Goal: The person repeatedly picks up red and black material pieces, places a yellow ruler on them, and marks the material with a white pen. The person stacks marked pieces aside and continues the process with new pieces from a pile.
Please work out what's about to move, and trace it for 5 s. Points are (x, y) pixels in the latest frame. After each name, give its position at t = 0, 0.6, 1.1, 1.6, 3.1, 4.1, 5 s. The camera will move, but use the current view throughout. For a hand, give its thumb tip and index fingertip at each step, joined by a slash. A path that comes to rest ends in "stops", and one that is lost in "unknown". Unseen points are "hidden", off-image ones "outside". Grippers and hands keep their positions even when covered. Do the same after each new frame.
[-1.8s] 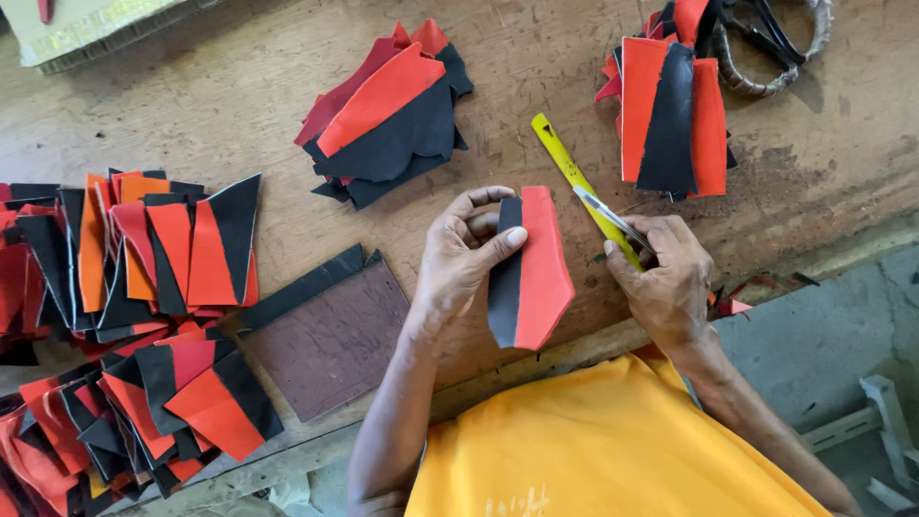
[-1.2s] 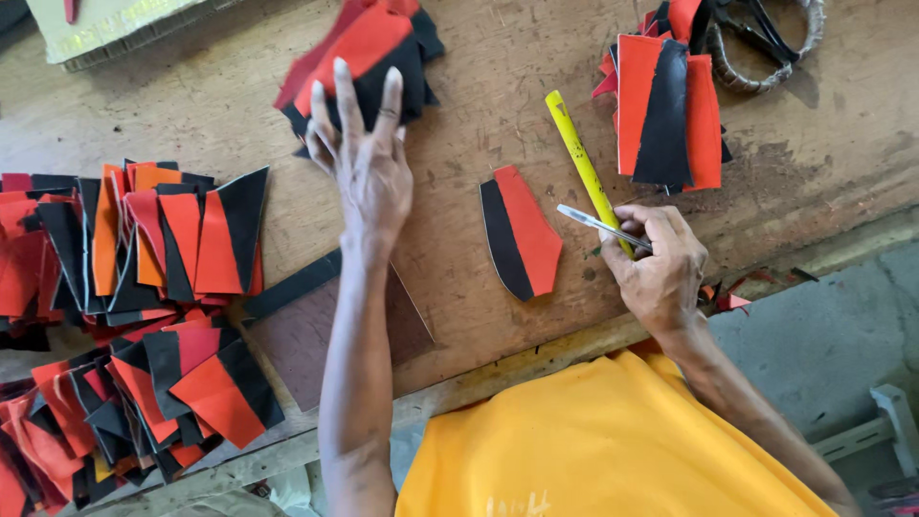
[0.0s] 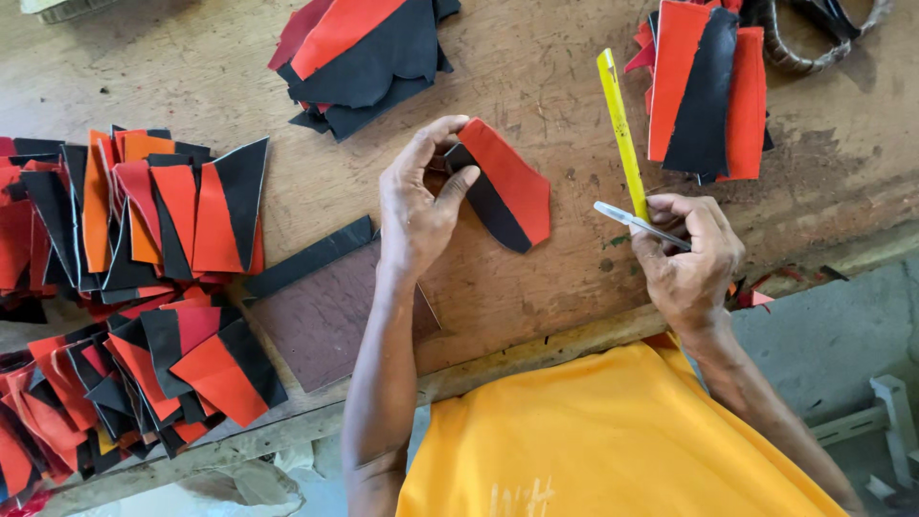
red and black leather piece: (503, 187) (506, 175) (520, 167) (510, 173) stops
yellow ruler: (623, 139) (623, 141) (624, 142) (628, 145) (522, 185) (529, 181) (530, 181)
white pen: (640, 225) (644, 227) (645, 224) (643, 226) (573, 293) (561, 299) (558, 300)
left hand: (478, 171)/(465, 123) (412, 137)/(407, 98) (497, 217)/(438, 122) (453, 148)/(433, 106) (450, 155)/(441, 126) (505, 203)/(516, 165) (502, 204)/(519, 163)
right hand: (636, 222)/(654, 205) (638, 221)/(657, 207) (640, 221)/(658, 207) (638, 223)/(655, 208) (574, 295)/(574, 249) (562, 288)/(559, 256) (562, 291)/(556, 257)

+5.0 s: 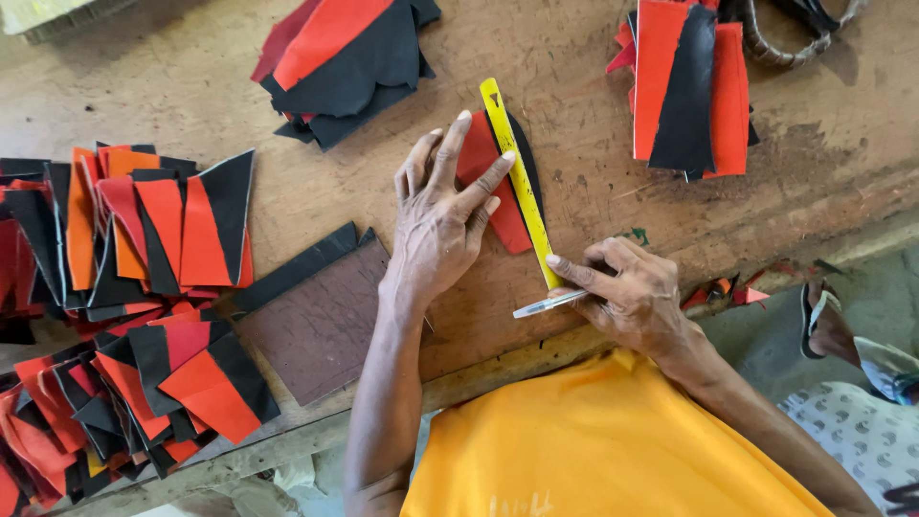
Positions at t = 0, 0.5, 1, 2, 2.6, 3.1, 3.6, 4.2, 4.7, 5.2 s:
white pen: (554, 302) (549, 295) (555, 298) (554, 303) (556, 299) (554, 299) (555, 297) (562, 290) (606, 127) (589, 128)
left hand: (494, 206)/(509, 164) (493, 201)/(509, 163) (493, 203)/(509, 163) (331, 165)/(337, 134) (343, 161)/(341, 127) (533, 220)/(518, 150) (532, 227)/(519, 157) (534, 227)/(515, 151) (533, 216)/(511, 141) (533, 215)/(511, 139)
right hand: (558, 292)/(550, 259) (561, 296)/(547, 259) (558, 294)/(550, 259) (559, 294)/(552, 259) (558, 293)/(555, 259) (560, 294)/(552, 259) (562, 291)/(553, 255) (575, 277)/(559, 254) (556, 122)/(549, 112) (538, 122)/(541, 116)

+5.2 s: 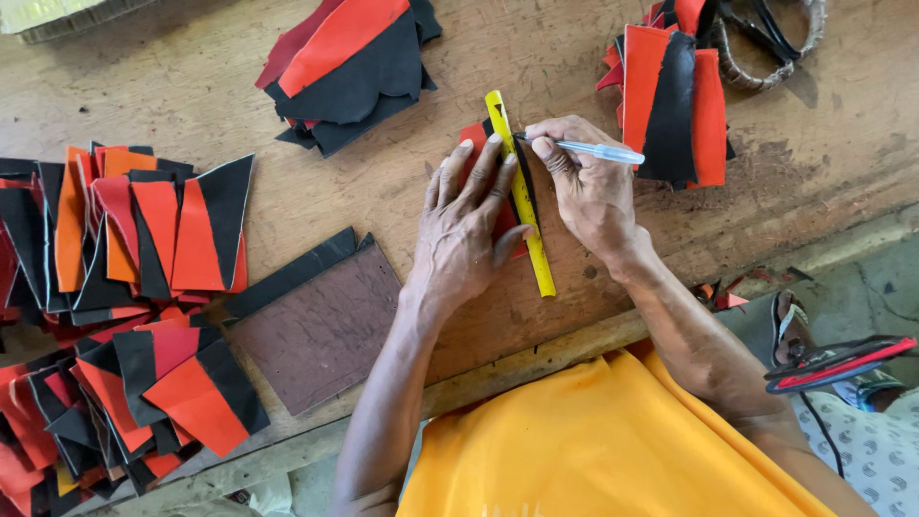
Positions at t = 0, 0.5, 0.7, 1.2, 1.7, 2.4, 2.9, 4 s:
red and black leather piece: (501, 191) (500, 189) (501, 186) (502, 188) (500, 188) (483, 193) stops
yellow ruler: (520, 194) (519, 190) (519, 191) (593, 160) (598, 159) (599, 154) (548, 154) (498, 201)
white pen: (580, 146) (612, 246) (604, 265) (622, 217) (621, 234) (623, 243) (584, 260) (530, 295)
left hand: (527, 229)/(507, 157) (530, 229)/(509, 157) (529, 229)/(507, 157) (493, 181)/(430, 139) (474, 241)/(486, 155) (420, 201)/(401, 127) (425, 199)/(404, 121) (469, 205)/(387, 119)
right hand: (534, 141)/(536, 135) (564, 229)/(562, 221) (571, 275)/(567, 267) (608, 249)/(633, 221) (616, 249)/(633, 226) (617, 245)/(634, 222) (584, 263)/(602, 220) (534, 295)/(532, 252)

